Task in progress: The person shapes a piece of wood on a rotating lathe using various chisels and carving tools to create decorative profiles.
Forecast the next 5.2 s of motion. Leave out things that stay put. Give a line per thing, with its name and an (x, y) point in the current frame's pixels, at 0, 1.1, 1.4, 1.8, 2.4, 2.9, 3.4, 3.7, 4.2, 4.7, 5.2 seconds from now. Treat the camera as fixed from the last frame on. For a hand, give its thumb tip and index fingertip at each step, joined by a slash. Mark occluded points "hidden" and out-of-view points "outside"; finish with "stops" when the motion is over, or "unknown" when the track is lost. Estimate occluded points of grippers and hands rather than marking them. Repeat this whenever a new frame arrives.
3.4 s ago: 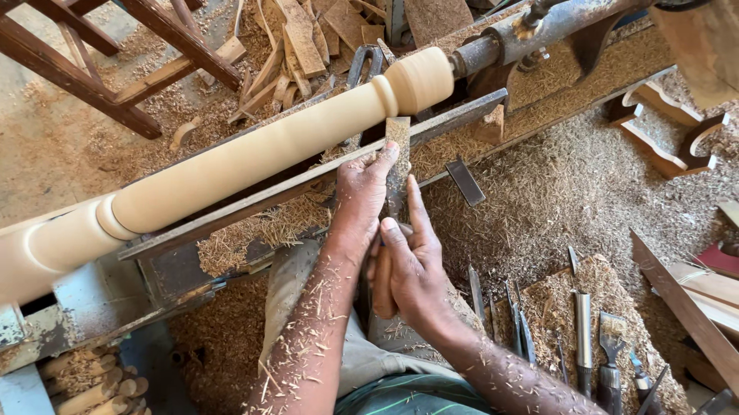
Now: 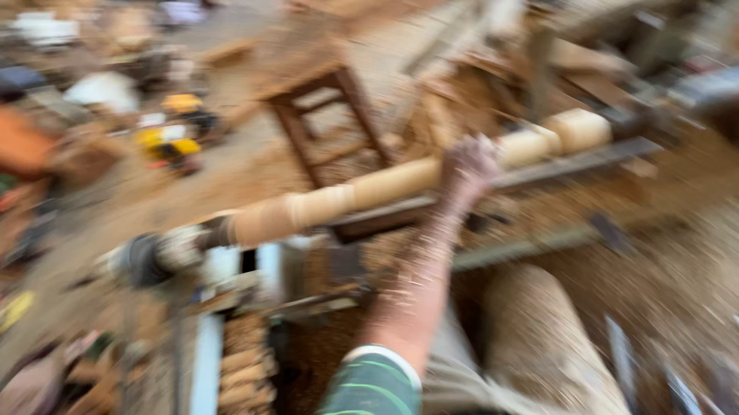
long gouge with dark metal handle: (620, 363) outside outside outside outside outside (658, 306) (635, 292) (633, 290) (630, 296) (640, 293)
right hand: (653, 389)/(677, 367) outside outside outside (665, 361)/(670, 382) outside (661, 370)/(642, 330) (643, 330)/(630, 296) (646, 320)/(635, 292) (646, 327)/(638, 295) (658, 318)/(647, 288)

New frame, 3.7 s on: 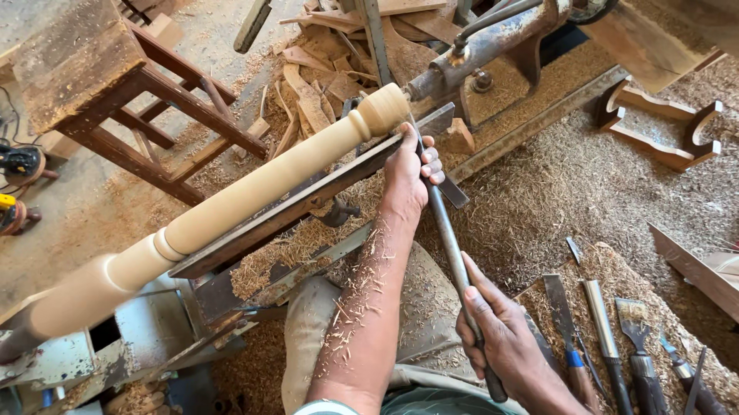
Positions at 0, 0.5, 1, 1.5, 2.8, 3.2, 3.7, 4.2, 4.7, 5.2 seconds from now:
long gouge with dark metal handle: (455, 256) (456, 252) (457, 256) (463, 253) (468, 261) (469, 251) (465, 270) (468, 259) (468, 256) (472, 261)
right hand: (466, 292)/(459, 254) (464, 283)/(461, 250) (466, 289)/(463, 253) (470, 282)/(466, 247) (475, 278)/(468, 245) (482, 282)/(470, 245) (478, 290)/(468, 256) (481, 280)/(470, 247) (481, 277)/(471, 241) (489, 278)/(475, 246)

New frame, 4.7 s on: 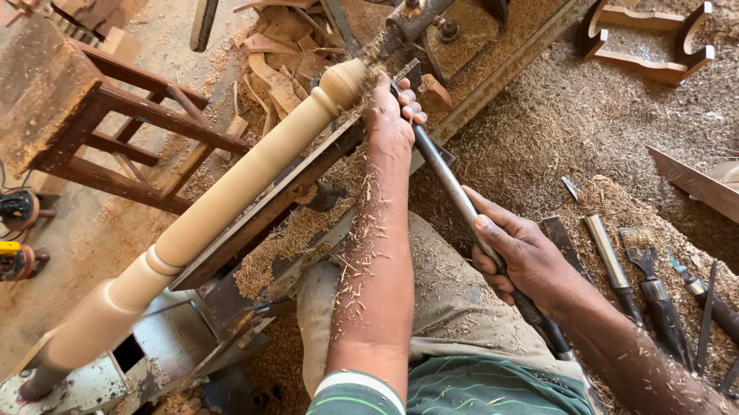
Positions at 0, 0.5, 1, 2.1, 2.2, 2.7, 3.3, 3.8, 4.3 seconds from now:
long gouge with dark metal handle: (465, 207) (469, 211) (465, 214) (463, 210) (461, 211) (449, 205) (467, 201) (447, 202) (502, 196)
left hand: (375, 72)/(403, 86) (366, 85)/(398, 97) (373, 85)/(398, 94) (372, 83)/(407, 88) (373, 83)/(406, 89) (377, 76)/(408, 87) (375, 83)/(407, 87) (376, 76)/(407, 86) (375, 85)/(404, 80)
right hand: (478, 224)/(463, 191) (486, 223)/(469, 195) (483, 225)/(464, 196) (481, 222)/(464, 192) (478, 223)/(462, 194) (466, 226)/(456, 194) (490, 221)/(471, 192) (468, 227)/(456, 192) (514, 206)/(495, 177)

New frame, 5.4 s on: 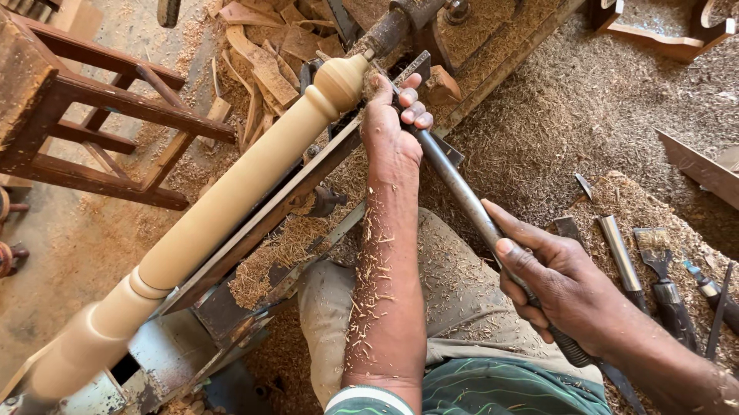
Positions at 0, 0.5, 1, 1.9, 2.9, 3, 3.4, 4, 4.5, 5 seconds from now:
long gouge with dark metal handle: (480, 219) (469, 221) (463, 196) (574, 309) (562, 264) stops
wide flat chisel with dark handle and silver ferrule: (665, 293) (665, 293) (665, 293) (665, 293) (450, 149) (436, 136) (442, 101) (450, 75) (454, 63) (455, 59)
left hand: (376, 75)/(413, 78) (375, 71)/(412, 78) (408, 80)/(430, 95) (443, 256)/(442, 242) (406, 114)/(430, 123) (382, 105)/(408, 112) (385, 98)/(404, 112) (396, 86)/(417, 100) (400, 85)/(415, 95) (400, 81)/(425, 92)
right hand: (502, 252)/(488, 210) (485, 253)/(475, 208) (482, 259)/(481, 229) (580, 335)/(594, 339) (472, 187)/(466, 139) (454, 162)/(443, 117) (464, 117)/(440, 87) (473, 91)/(453, 67) (483, 77)/(457, 55) (487, 71)/(453, 51)

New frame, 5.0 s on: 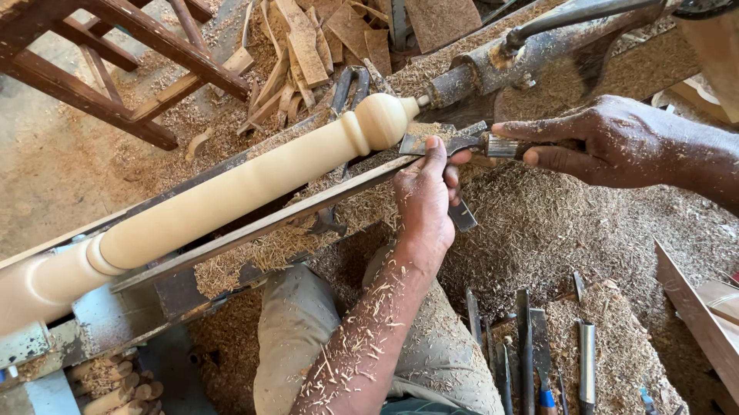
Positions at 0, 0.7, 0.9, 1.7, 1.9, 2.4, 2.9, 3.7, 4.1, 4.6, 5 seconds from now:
wide flat chisel with dark handle and silver ferrule: (501, 145) (492, 172) (481, 189) (479, 192) (494, 175) (504, 149) (503, 153) (453, 218) (458, 211) (420, 227) (393, 232)
left hand: (436, 139)/(456, 159) (433, 148)/(443, 166) (427, 149)/(438, 169) (427, 152)/(431, 165) (436, 147)/(433, 151) (441, 142)/(450, 154) (437, 142)/(446, 153) (417, 163)/(421, 181) (424, 154)/(427, 168) (407, 161)/(409, 168) (407, 159)/(430, 180)
right hand: (528, 166)/(500, 128) (517, 194)/(505, 157) (503, 210)/(489, 172) (496, 221)/(486, 175) (514, 201)/(498, 159) (528, 175)/(502, 133) (527, 182)/(499, 139) (478, 244)/(468, 191) (481, 229)/(467, 179) (432, 251)/(442, 199) (388, 257)/(412, 203)

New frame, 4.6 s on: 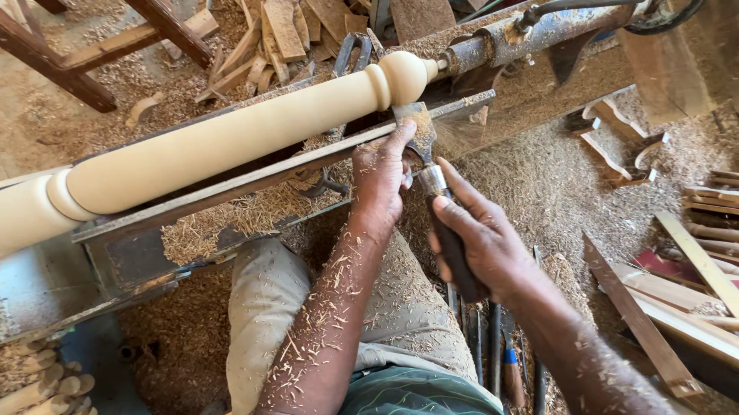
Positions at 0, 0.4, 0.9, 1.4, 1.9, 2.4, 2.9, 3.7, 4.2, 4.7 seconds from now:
wide flat chisel with dark handle and silver ferrule: (433, 180) (410, 185) (393, 183) (417, 183) (423, 184) (463, 171) (492, 142) (475, 160) (438, 208) (571, 363)
left hand: (411, 126)/(408, 136) (410, 126)/(427, 149) (406, 130)/(411, 142) (417, 130)/(425, 140) (416, 131)/(427, 152) (435, 128)/(445, 140) (452, 115)/(451, 123) (440, 127)/(446, 139) (425, 135)/(410, 154) unknown
right hand: (441, 203)/(444, 162) (400, 208)/(418, 163) (376, 207)/(410, 161) (410, 209)/(425, 162) (425, 209)/(434, 161) (489, 188)/(466, 147) (516, 149)/(485, 128) (492, 172)/(472, 146) (445, 235)/(446, 191) (550, 384)/(573, 360)

